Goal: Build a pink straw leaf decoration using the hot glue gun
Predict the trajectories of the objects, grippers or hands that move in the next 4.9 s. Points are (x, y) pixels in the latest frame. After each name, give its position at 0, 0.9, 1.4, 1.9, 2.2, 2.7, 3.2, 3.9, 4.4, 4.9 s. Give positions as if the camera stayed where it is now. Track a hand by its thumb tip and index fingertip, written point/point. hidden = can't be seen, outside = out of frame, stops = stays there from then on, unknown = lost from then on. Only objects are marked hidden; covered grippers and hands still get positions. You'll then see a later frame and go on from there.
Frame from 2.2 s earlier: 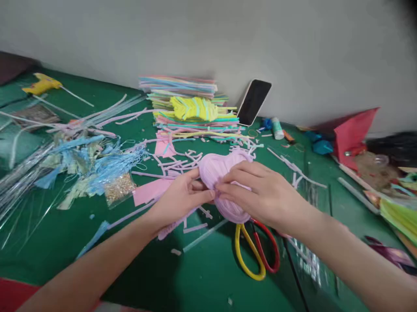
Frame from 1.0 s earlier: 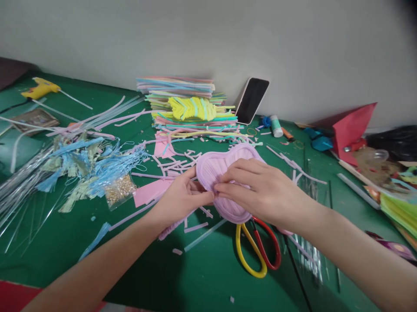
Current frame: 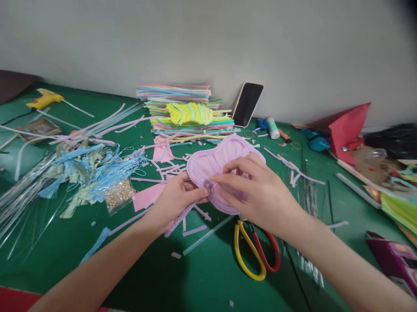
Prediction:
lilac leaf-shaped fan decoration: (223, 173) (222, 182) (222, 181) (217, 163) (200, 154) (205, 158) (215, 159) stops
left hand: (216, 193)/(211, 176) (221, 204)/(217, 186) (222, 205)/(216, 185) (212, 186)/(206, 168) (200, 174)/(196, 166) (200, 172)/(197, 173) (211, 180)/(206, 173) stops
right hand: (222, 185)/(213, 181) (220, 192)/(215, 193) (220, 191)/(221, 199) (245, 179)/(255, 154) (217, 215)/(214, 216) (214, 211)/(208, 212) (219, 182)/(215, 182) (214, 177)/(206, 178) (210, 178)/(204, 182) (209, 178)/(207, 180)

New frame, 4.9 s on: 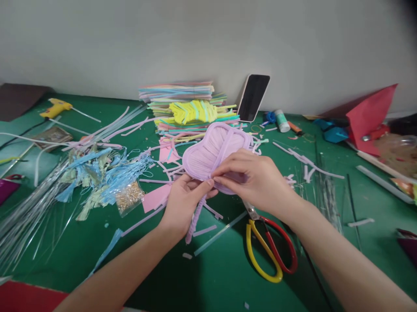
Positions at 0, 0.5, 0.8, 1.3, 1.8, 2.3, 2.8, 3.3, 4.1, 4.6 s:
left hand: (219, 179)/(209, 172) (212, 175)/(204, 168) (214, 178)/(207, 167) (222, 187)/(214, 164) (223, 183)/(219, 165) (222, 182)/(217, 168) (214, 176)/(210, 164) (220, 181)/(216, 169) (216, 179)/(213, 164) (217, 179)/(214, 162)
right hand: (216, 177)/(214, 179) (243, 159)/(240, 146) (232, 185)/(232, 180) (226, 183)/(223, 182) (224, 185)/(221, 183) (225, 185)/(220, 185) (229, 185)/(233, 177) (223, 187)/(221, 186) stops

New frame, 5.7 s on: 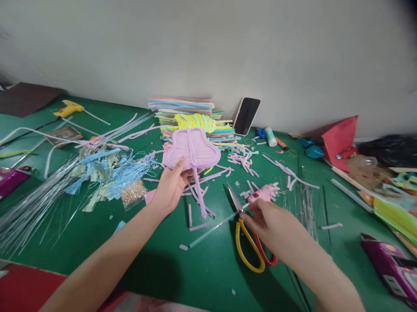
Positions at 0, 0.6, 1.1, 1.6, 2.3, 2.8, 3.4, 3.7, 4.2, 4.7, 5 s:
lilac leaf-shaped fan decoration: (192, 152) (194, 154) (199, 156) (205, 159) (206, 160) (206, 160) (197, 147) (194, 150) (188, 145) (194, 149) (197, 148)
scissors with yellow and red handles: (246, 224) (283, 238) (245, 205) (238, 200) (234, 199) (232, 198) (242, 213) (241, 218) (235, 231) stops
left hand: (188, 158)/(191, 154) (180, 155)/(189, 154) unknown
right hand: (243, 214)/(249, 217) (261, 260)/(270, 226) (252, 211)/(245, 197) (243, 204)/(239, 191) (239, 199)/(237, 196) (238, 197)/(243, 201) (223, 244)/(236, 206) (233, 222)/(241, 219) (242, 248)/(242, 237) (216, 181)/(214, 182) (225, 177)/(224, 178)

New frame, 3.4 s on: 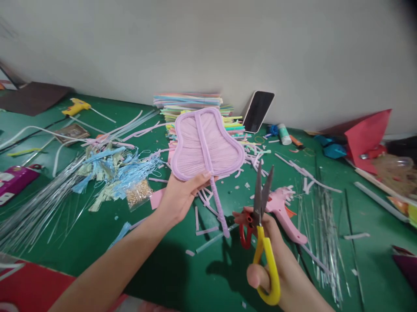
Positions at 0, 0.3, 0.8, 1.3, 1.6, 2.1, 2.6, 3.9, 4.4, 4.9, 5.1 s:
lilac leaf-shaped fan decoration: (205, 146) (202, 149) (195, 144) (202, 148) (205, 148) (219, 152) (222, 153) (222, 156) (227, 160) stops
scissors with yellow and red handles: (259, 225) (254, 226) (246, 239) stops
left hand: (211, 173)/(199, 149) (210, 175)/(197, 152) (193, 158)/(193, 149) (189, 154)/(202, 155) (200, 160)/(203, 152) (218, 172)/(216, 161) (221, 180)/(220, 168) (226, 186)/(221, 165) (217, 184)/(220, 185) (219, 184)/(222, 187) (220, 184)/(222, 187)
right hand: (235, 257)/(247, 211) (243, 228)/(251, 224) (253, 255)/(253, 244) (223, 181)/(222, 182) (235, 179)/(234, 180) (224, 188)/(222, 186) (224, 188)/(222, 185) (230, 189)/(222, 185) (231, 191)/(225, 188) stops

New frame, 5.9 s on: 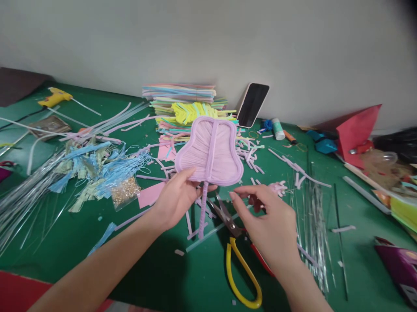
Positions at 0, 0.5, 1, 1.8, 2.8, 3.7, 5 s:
lilac leaf-shaped fan decoration: (210, 153) (221, 155) (204, 151) (189, 145) (197, 143) (197, 143) (204, 149)
scissors with yellow and red handles: (238, 237) (238, 237) (238, 237) (254, 249) (241, 248) (241, 247) (248, 250)
left hand: (199, 167)/(210, 159) (211, 175)/(218, 162) (205, 175)/(200, 151) (195, 169)/(186, 144) (205, 173)/(191, 147) (206, 175)/(193, 148) (206, 182)/(201, 163)
right hand: (235, 195)/(235, 195) (225, 190)/(220, 193) (243, 226)/(251, 214) (268, 277)/(257, 232) (229, 244)/(228, 249) (228, 242)/(227, 248) (229, 246)/(242, 243)

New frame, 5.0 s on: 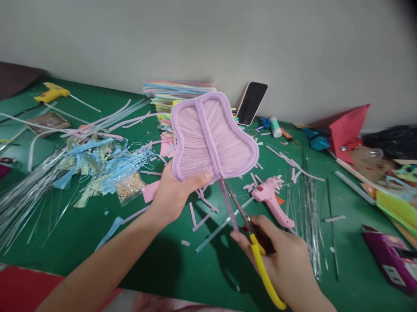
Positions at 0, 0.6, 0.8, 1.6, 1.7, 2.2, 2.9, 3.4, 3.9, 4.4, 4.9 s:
lilac leaf-shaped fan decoration: (211, 142) (216, 140) (215, 139) (208, 138) (208, 137) (207, 140) (215, 145) (216, 146) (220, 154) (224, 158) (224, 146)
scissors with yellow and red handles: (252, 235) (251, 235) (249, 231) (259, 236) (268, 231) (252, 218) (246, 224) stops
left hand: (214, 173)/(207, 156) (217, 179)/(212, 158) (216, 178)/(211, 159) (212, 171)/(202, 144) (212, 170)/(200, 143) (212, 169)/(201, 144) (219, 177)/(211, 155) (219, 174)/(214, 153) (223, 177)/(207, 164) (224, 182)/(205, 158) (219, 175)/(201, 147)
right hand: (233, 233)/(245, 231) (235, 237)/(239, 231) (235, 227)/(243, 233) (238, 250)/(251, 225) (240, 250)/(260, 213) (255, 209)/(251, 204) (239, 180)/(237, 180) (238, 192)/(234, 186) (231, 182)/(230, 181) (224, 188)/(224, 183) (231, 178)/(225, 183)

